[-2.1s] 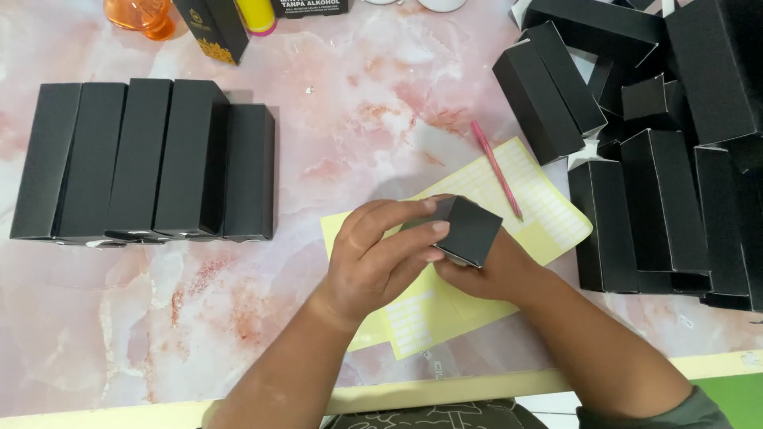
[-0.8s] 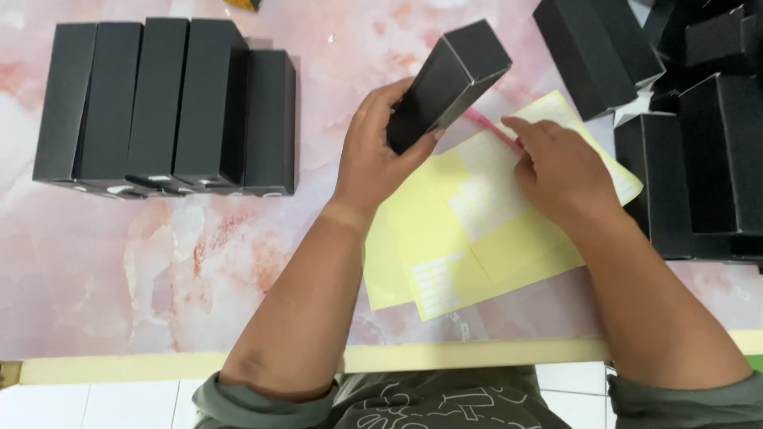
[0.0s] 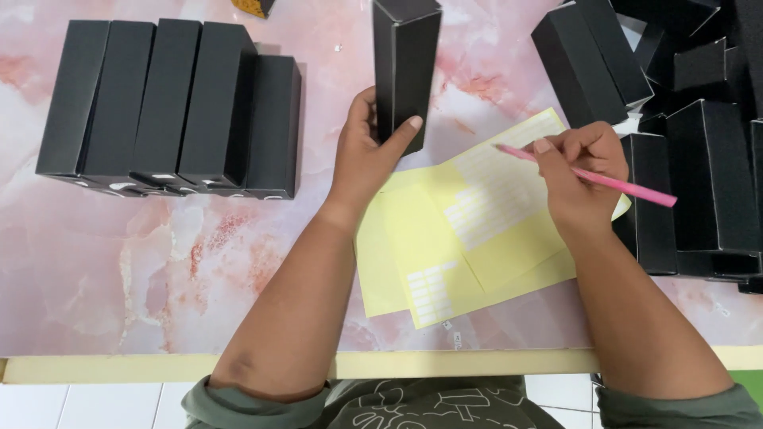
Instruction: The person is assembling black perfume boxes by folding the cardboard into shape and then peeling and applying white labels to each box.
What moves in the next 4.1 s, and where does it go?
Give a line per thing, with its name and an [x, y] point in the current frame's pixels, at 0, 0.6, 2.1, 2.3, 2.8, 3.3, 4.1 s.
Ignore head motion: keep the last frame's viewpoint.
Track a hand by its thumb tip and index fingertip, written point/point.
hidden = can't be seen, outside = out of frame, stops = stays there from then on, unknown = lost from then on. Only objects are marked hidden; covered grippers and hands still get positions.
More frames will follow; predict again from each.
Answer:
black perfume box: [405, 72] [380, 65] stops
pink pen: [584, 175] [644, 139] [522, 166] [524, 166] [534, 171] [531, 168] [536, 163]
right hand: [543, 143]/[566, 162] [553, 129]/[572, 135] [457, 174]/[473, 193] [457, 174]/[473, 192] [464, 169]/[476, 189] [464, 171]/[479, 190] [469, 170]/[483, 189]

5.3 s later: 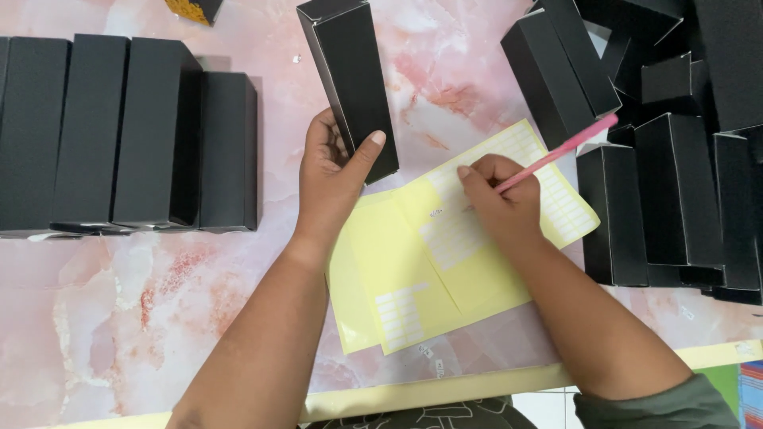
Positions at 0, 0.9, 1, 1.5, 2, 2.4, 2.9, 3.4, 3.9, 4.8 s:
black perfume box: [349, 89] [339, 87] [341, 85] [345, 83] [348, 84] [348, 83] [347, 83] [350, 84] [353, 85] [427, 182]
yellow sheet of white labels: [465, 243] [465, 243] [465, 243] [465, 243] [465, 243] [465, 240] [466, 242] [466, 241] [465, 243] [480, 256]
small white label: [436, 212] hidden hidden hidden hidden hidden hidden hidden hidden [487, 194]
left hand: [381, 134]/[355, 110] [372, 130]/[346, 109] [374, 130]/[348, 108] [377, 130]/[351, 108] [380, 130]/[354, 107] [381, 131]/[355, 108] [382, 130]/[354, 107] [382, 132]/[355, 108] [387, 134]/[359, 108] [449, 193]/[431, 139]
right hand: [461, 170]/[470, 193] [450, 222]/[437, 202] [450, 223]/[437, 202] [443, 216]/[432, 196] [445, 217]/[437, 206] [441, 217]/[439, 205] [442, 216]/[444, 214] [444, 216]/[441, 211] [438, 218]/[440, 206] [491, 192]/[494, 189]

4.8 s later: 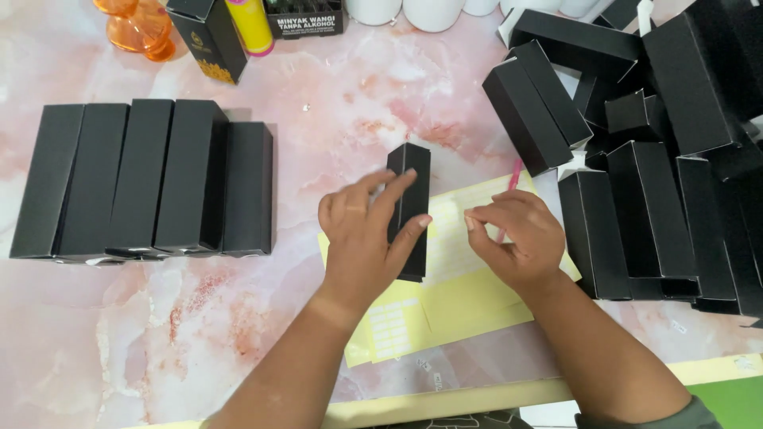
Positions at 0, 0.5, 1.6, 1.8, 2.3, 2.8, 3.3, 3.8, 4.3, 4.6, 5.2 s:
black perfume box: [409, 209] [401, 202] [401, 202] [401, 202] [401, 202] [397, 210] [422, 192] [397, 206] [389, 181] [403, 182] [395, 206]
small white label: [467, 218] [453, 233] [442, 240] [441, 237] [438, 247] [422, 201] [449, 217] [459, 198] [467, 182] [458, 170] [454, 187]
left hand: [430, 218]/[412, 173] [440, 243]/[435, 201] [434, 247]/[413, 188] [430, 245]/[409, 186] [424, 248]/[414, 192] [392, 205]/[356, 169] [405, 219]/[381, 168] [408, 211]/[383, 172] [387, 192]/[374, 167] [402, 186]/[344, 176] [339, 181]/[307, 152]
right hand: [471, 217]/[473, 213] [457, 242]/[459, 240] [450, 239]/[447, 237] [453, 239]/[447, 235] [444, 252]/[443, 254] [415, 303]/[426, 203] [422, 272]/[444, 205] [410, 292]/[401, 266] [441, 233]/[462, 182] [438, 229]/[464, 173] [441, 251]/[456, 188]

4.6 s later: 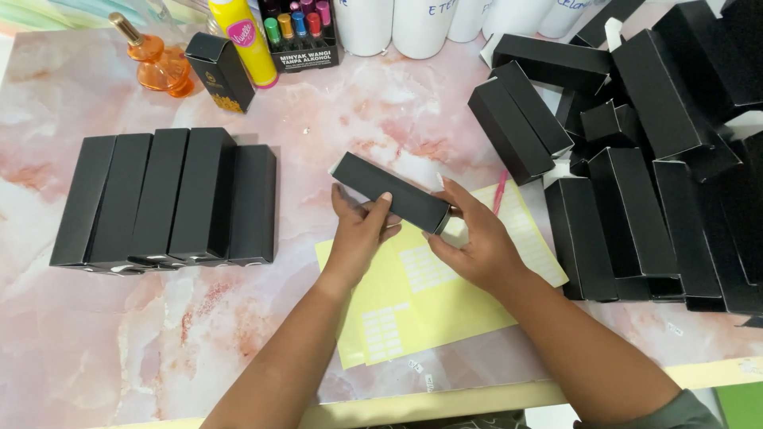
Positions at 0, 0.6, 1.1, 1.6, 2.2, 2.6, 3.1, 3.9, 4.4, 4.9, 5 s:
black perfume box: [391, 193] [383, 214] [406, 218] [429, 239] [386, 210] [392, 190] [445, 192] [422, 209] [399, 213] [383, 200] [382, 200]
small white label: [441, 180] [439, 196] [463, 230] [512, 283] [474, 226] [494, 186] [529, 145] [479, 213] [444, 282] [428, 261] [425, 257]
left hand: [389, 197]/[340, 190] [329, 192]/[302, 168] [332, 191]/[341, 176] [369, 197]/[375, 179] [376, 203]/[336, 172] [317, 180]/[325, 154] [351, 186]/[349, 170] [357, 184]/[355, 189] [377, 191]/[361, 176] [357, 180]/[332, 168] [356, 181]/[331, 168]
right hand: [426, 235]/[445, 182] [431, 257]/[440, 196] [440, 244]/[458, 225] [450, 271]/[512, 273] [441, 273]/[469, 215] [450, 245]/[495, 184] [506, 193]/[530, 155] [457, 255]/[477, 205] [408, 294]/[428, 268] [426, 262]/[431, 260] [428, 257]/[433, 256]

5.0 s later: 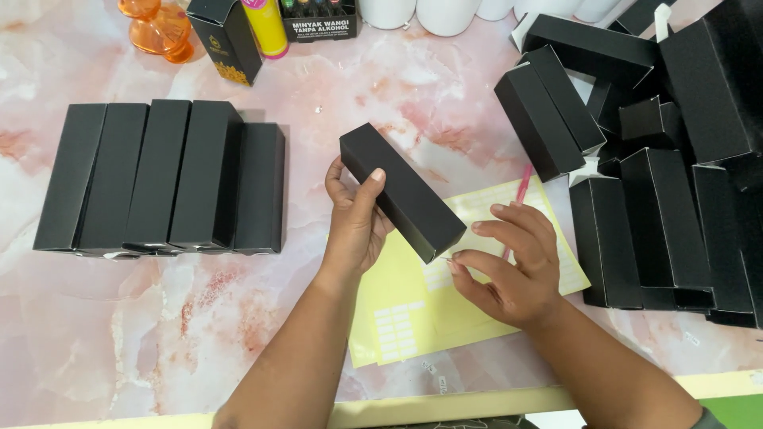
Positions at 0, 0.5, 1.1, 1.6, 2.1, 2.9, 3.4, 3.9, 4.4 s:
black perfume box: [402, 192] [397, 188] [399, 196] [458, 233] [457, 250] [239, 177] [235, 182] [237, 174] [238, 176]
small white label: [449, 259] [456, 248] [433, 265] hidden hidden hidden hidden hidden hidden
left hand: [377, 170]/[346, 153] [381, 181]/[329, 157] [377, 178]/[359, 151] [457, 228]/[438, 178] [438, 353]/[434, 308] [246, 266]/[221, 262] [255, 259]/[206, 258] [266, 257]/[226, 250] [352, 297]/[345, 276]
right hand: [453, 259]/[459, 258] [461, 241]/[464, 243] [473, 248]/[482, 203] [469, 195]/[482, 154] [468, 196]/[491, 171] [232, 118]/[237, 101] [256, 121]/[249, 103] [259, 110]/[251, 86] [269, 27]/outside

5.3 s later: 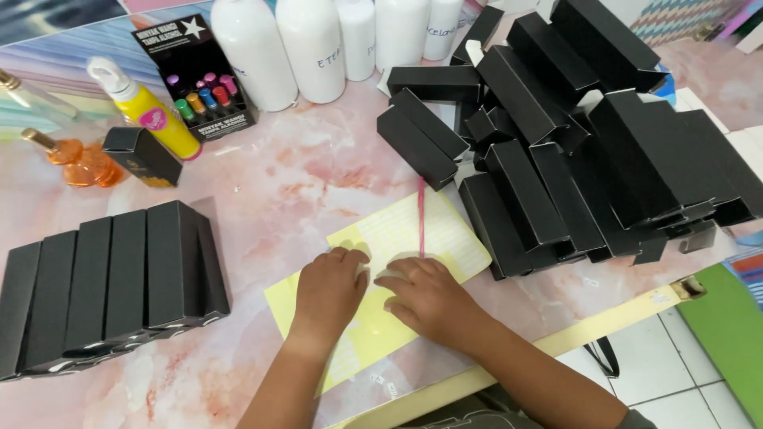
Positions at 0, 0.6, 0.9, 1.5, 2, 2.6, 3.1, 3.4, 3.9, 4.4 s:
black perfume box: [526, 194] [525, 194] [526, 196] [465, 283] [354, 263] [339, 252] [337, 256] [332, 250] [347, 238] [354, 246]
left hand: [364, 275]/[362, 266] [512, 177]/[485, 154] [511, 178]/[479, 139] [424, 285]/[398, 264] [324, 276]/[316, 266] [291, 249]/[283, 242] [299, 249]/[293, 234] [287, 239]/[285, 230] [305, 244]/[299, 230] [326, 258]/[286, 213]
right hand: [389, 305]/[378, 282] [524, 253]/[538, 226] [522, 253]/[535, 229] [517, 279]/[520, 260] [362, 238]/[368, 221] [363, 268]/[368, 221] [374, 277]/[362, 252] [377, 265]/[367, 221] [381, 239]/[383, 201] [372, 264]/[386, 202]

